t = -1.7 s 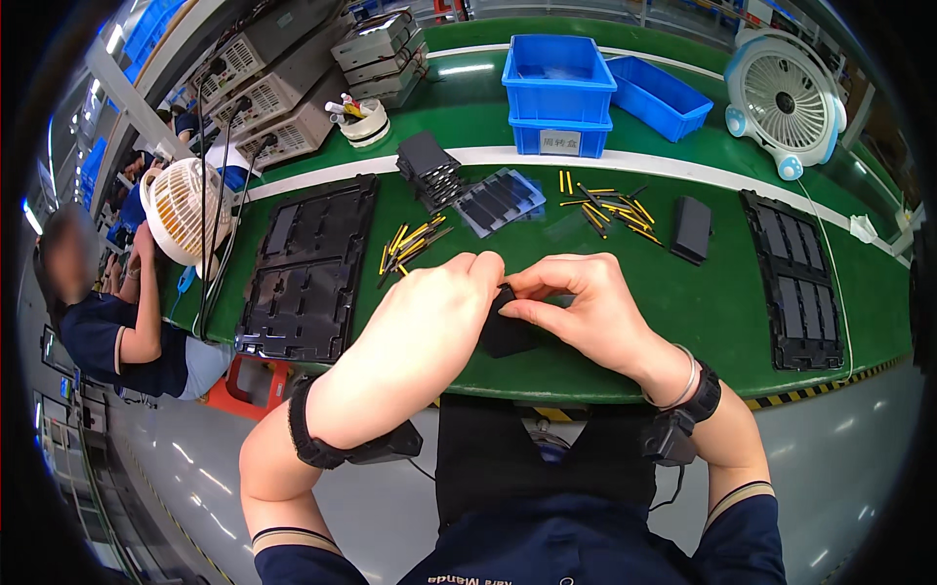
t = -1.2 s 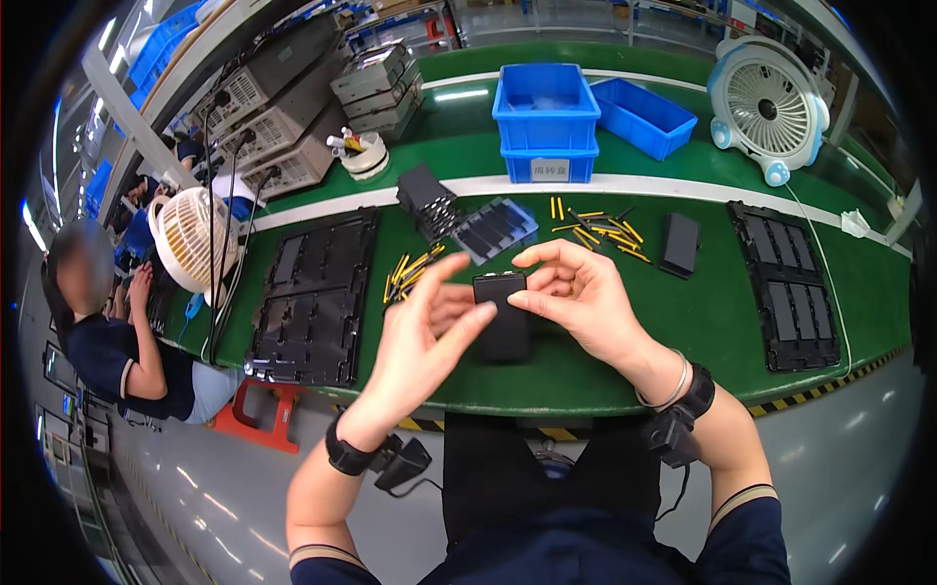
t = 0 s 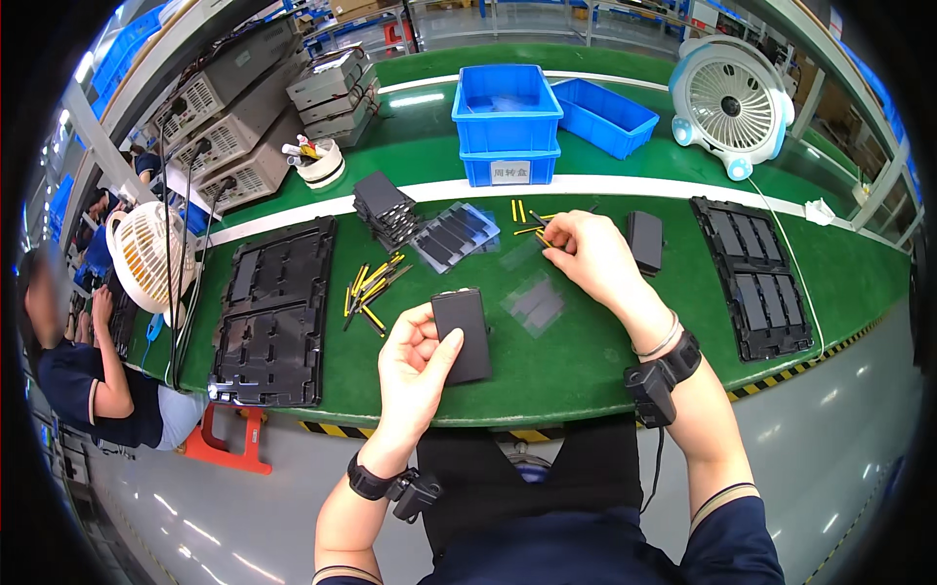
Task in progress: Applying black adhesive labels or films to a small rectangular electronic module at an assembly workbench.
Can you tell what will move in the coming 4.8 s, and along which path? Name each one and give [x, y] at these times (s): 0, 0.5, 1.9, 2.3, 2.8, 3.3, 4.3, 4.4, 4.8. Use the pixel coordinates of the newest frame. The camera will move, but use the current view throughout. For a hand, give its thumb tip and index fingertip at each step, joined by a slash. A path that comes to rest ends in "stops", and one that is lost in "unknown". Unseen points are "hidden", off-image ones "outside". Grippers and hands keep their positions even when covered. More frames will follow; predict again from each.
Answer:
black rectangular module: [461, 335] [473, 371] [467, 375] [446, 360] [483, 312] [488, 315] [474, 320] stops
thin black adhesive strip: hidden [533, 238] [551, 195] [499, 246] [485, 267] [479, 278] [476, 285] stops
left hand: [458, 333]/[447, 305] [467, 363]/[441, 308] [480, 349]/[443, 286] [450, 375]/[433, 327] [481, 320]/[467, 280] [484, 322]/[468, 278] [461, 291]/[460, 279] [463, 286]/[461, 284] [468, 284]/[462, 285]
right hand: [557, 250]/[550, 233] [546, 244]/[535, 233] [553, 210]/[552, 193] [513, 263]/[507, 247] [502, 273]/[499, 266] [495, 283]/[491, 274] [486, 306]/[488, 292] [487, 307]/[489, 296] [487, 305]/[487, 299]

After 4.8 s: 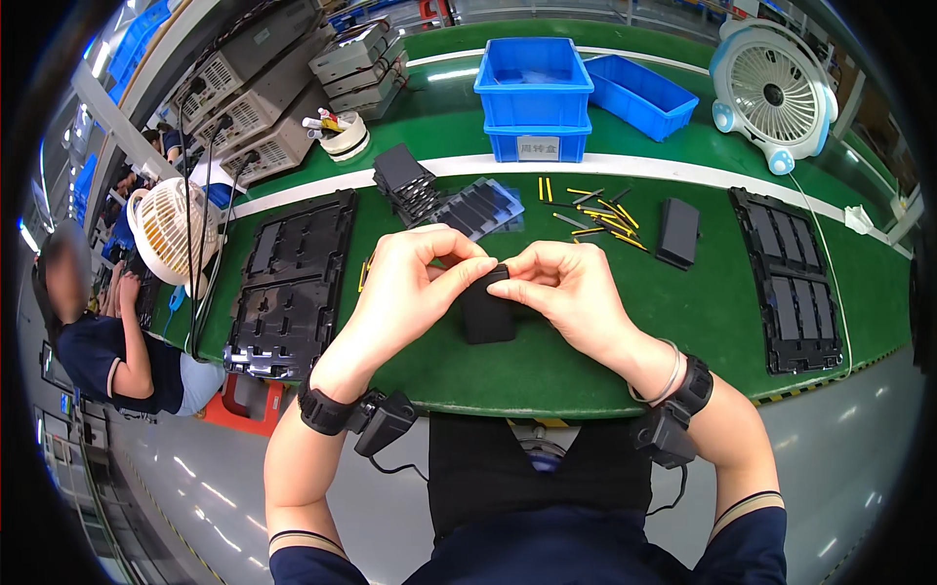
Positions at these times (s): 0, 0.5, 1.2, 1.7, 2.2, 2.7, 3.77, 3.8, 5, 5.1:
black rectangular module: [488, 304] [490, 295] [488, 296] [489, 296] [486, 303] [502, 276] [605, 172] [597, 177] [541, 240] [540, 246]
thin black adhesive strip: hidden hidden hidden hidden hidden hidden [390, 268] [396, 270] [528, 160] [549, 195]
left hand: [482, 265]/[477, 266] [478, 251]/[487, 247] [476, 269]/[477, 245] [460, 262]/[463, 252] [480, 293]/[473, 248] [440, 265]/[442, 247] [384, 274]/[377, 268] [386, 277]/[379, 270] [533, 144]/[518, 153] [533, 184]/[523, 191]
right hand: [501, 289]/[503, 282] [504, 274]/[510, 257] [504, 277]/[504, 250] [503, 281]/[499, 253] [501, 285]/[498, 257] [523, 253]/[520, 211] [640, 157]/[636, 138] [629, 163]/[626, 142] [561, 220]/[572, 182] [558, 225]/[570, 186]

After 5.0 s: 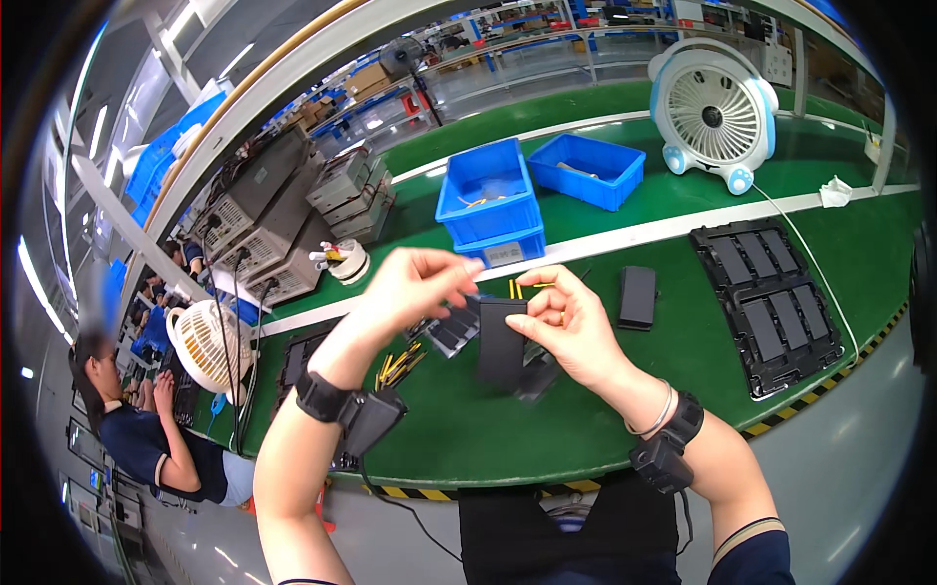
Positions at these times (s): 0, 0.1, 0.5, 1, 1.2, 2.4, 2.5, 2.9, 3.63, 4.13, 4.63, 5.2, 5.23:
black rectangular module: [501, 344] [501, 348] [504, 344] [503, 347] [477, 377] [459, 433] stops
clear film with black label: [539, 379] [539, 379] [539, 379] [539, 379] [539, 379] [390, 332] [381, 354] [382, 363] [382, 363] [382, 363] [386, 361] [486, 405] [487, 405]
thin black adhesive strip: [482, 278] [501, 305] [500, 304] [501, 306] hidden hidden hidden hidden hidden hidden hidden hidden hidden
clear backing strip: [511, 352] [511, 352] [511, 352] [511, 352] [511, 352] [516, 349] [518, 348] [518, 282] hidden hidden hidden hidden hidden
left hand: [479, 266]/[476, 272] [483, 302]/[482, 304] [474, 314]/[480, 307] [491, 342]/[484, 310] [471, 378]/[452, 334] [373, 346]/[376, 334] [364, 361]/[372, 348] [381, 406]/[389, 384] [483, 451]/[447, 402] [473, 450]/[436, 405] [396, 382]/[381, 349] [457, 380]/[457, 361] [463, 380]/[460, 360]
right hand: [513, 324]/[520, 289] [512, 328]/[519, 292] [517, 322]/[523, 310] [514, 329]/[519, 310] [517, 326]/[517, 299] [542, 337]/[533, 320] [544, 349]/[533, 334] [544, 286]/[535, 280] [527, 224]/[526, 216] [489, 327]/[472, 320] [481, 341]/[468, 325] [483, 382]/[468, 353] [488, 384]/[475, 362]

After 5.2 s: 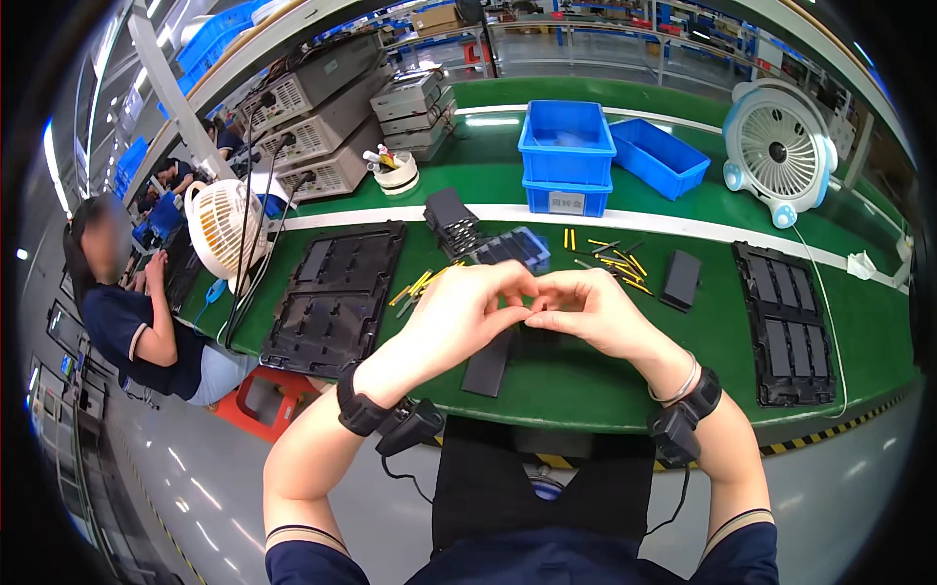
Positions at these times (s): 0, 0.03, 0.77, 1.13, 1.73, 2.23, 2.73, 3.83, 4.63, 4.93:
black rectangular module: [489, 361] [489, 361] [489, 361] [489, 361] [497, 358] [518, 348] [522, 336] [493, 361] [512, 363] [510, 367]
clear film with black label: [533, 336] [534, 336] [553, 339] [566, 351] [566, 360] [566, 360] [566, 360] [566, 360] [565, 353] [564, 351]
clear backing strip: hidden hidden [541, 327] [462, 300] stops
left hand: [508, 304]/[513, 286] [514, 307]/[515, 286] [540, 318]/[544, 281] [454, 292]/[456, 264] [505, 360]/[495, 322] [514, 324]/[514, 320] [475, 297]/[521, 315] [467, 362]/[502, 345] [503, 392]/[527, 362] [500, 396]/[526, 365]
right hand: [535, 312]/[525, 281] [539, 316]/[529, 292] [555, 317]/[543, 305] [566, 336]/[564, 309] [533, 351]/[531, 329] [526, 341]/[529, 331] [541, 324]/[541, 299] [571, 440]/[567, 407] [577, 415]/[569, 381] [577, 417]/[568, 383]

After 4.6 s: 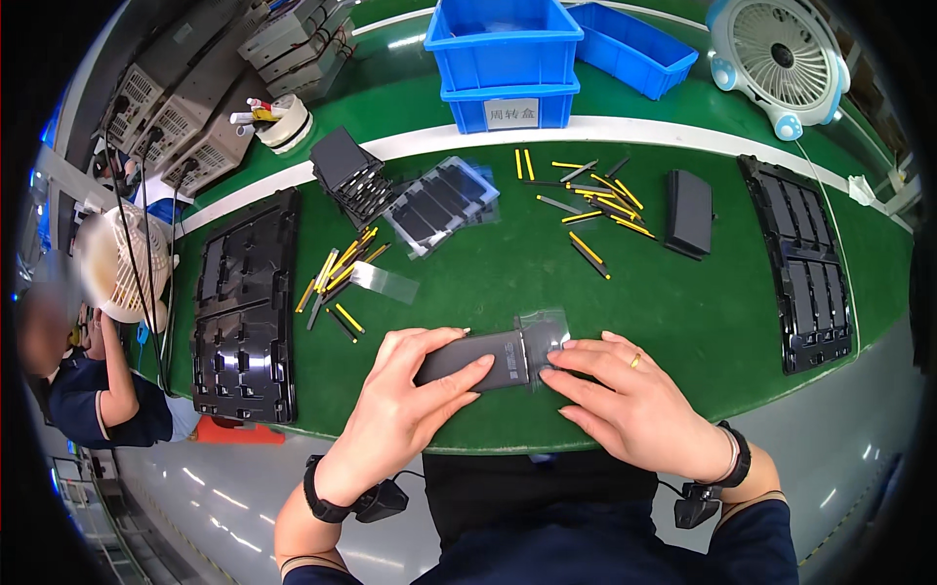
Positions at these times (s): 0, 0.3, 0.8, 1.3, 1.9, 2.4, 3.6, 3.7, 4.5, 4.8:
black rectangular module: [471, 364] [470, 367] [471, 366] [471, 366] [473, 352] [471, 348] [470, 316] [468, 317] [466, 310] [470, 310]
clear film with black label: [545, 345] [543, 343] [543, 342] [543, 345] [542, 327] [433, 254] [456, 220] [451, 220] [495, 245] [500, 249]
left hand: [467, 401]/[491, 362] [465, 405]/[491, 366] [466, 406]/[493, 364] [465, 408]/[493, 364] [465, 393]/[476, 335] [464, 340]/[460, 298] [461, 304]/[455, 261] [460, 304]/[452, 259] [479, 314]/[475, 271] [477, 316]/[477, 274]
right hand: [570, 416]/[555, 378] [571, 418]/[553, 381] [571, 419]/[553, 380] [567, 421]/[551, 380] [589, 386]/[605, 257] [482, 319]/[474, 289] [495, 280]/[496, 251] [495, 280]/[501, 251] [485, 299]/[489, 286] [491, 299]/[503, 275]

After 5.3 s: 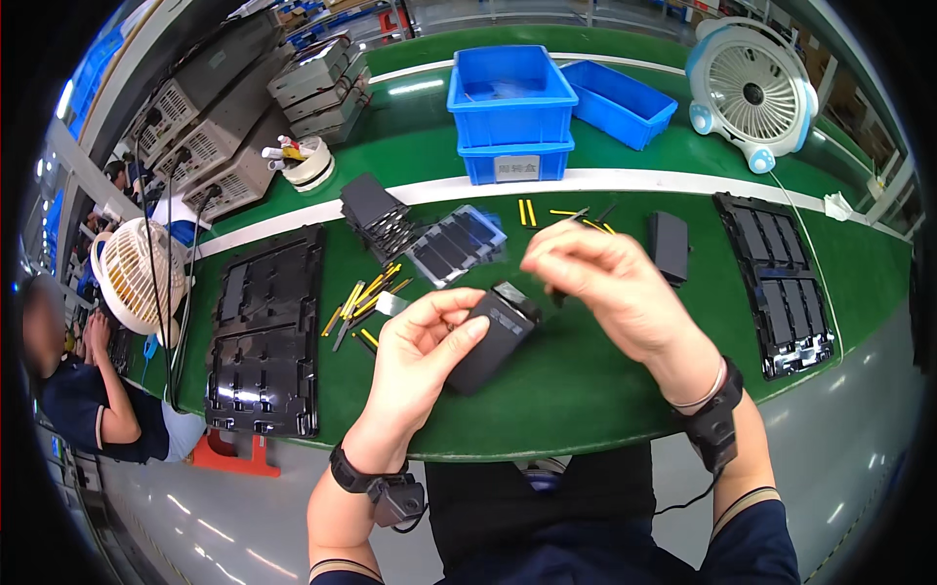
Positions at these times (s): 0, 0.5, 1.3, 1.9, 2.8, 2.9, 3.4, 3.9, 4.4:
black rectangular module: [488, 342] [473, 328] [472, 334] [463, 331] [485, 346] [490, 344] [462, 327] [458, 327] [467, 329]
clear film with black label: [515, 300] [495, 281] [490, 298] [478, 291] [502, 313] [512, 310] [479, 292] [473, 285] [484, 290]
left hand: [484, 326]/[484, 293] [466, 313]/[459, 279] [463, 318]/[457, 282] [454, 310]/[445, 272] [485, 320]/[461, 268] [489, 322]/[461, 267] [456, 305]/[425, 260] [448, 300]/[428, 260] [459, 305]/[431, 257]
right hand: [545, 268]/[523, 268] [515, 320]/[505, 267] [514, 320]/[487, 285] [538, 287]/[507, 286] [490, 287]/[510, 319] [493, 271]/[507, 318] [500, 304]/[480, 296] [496, 324]/[487, 280] [497, 319]/[498, 272]

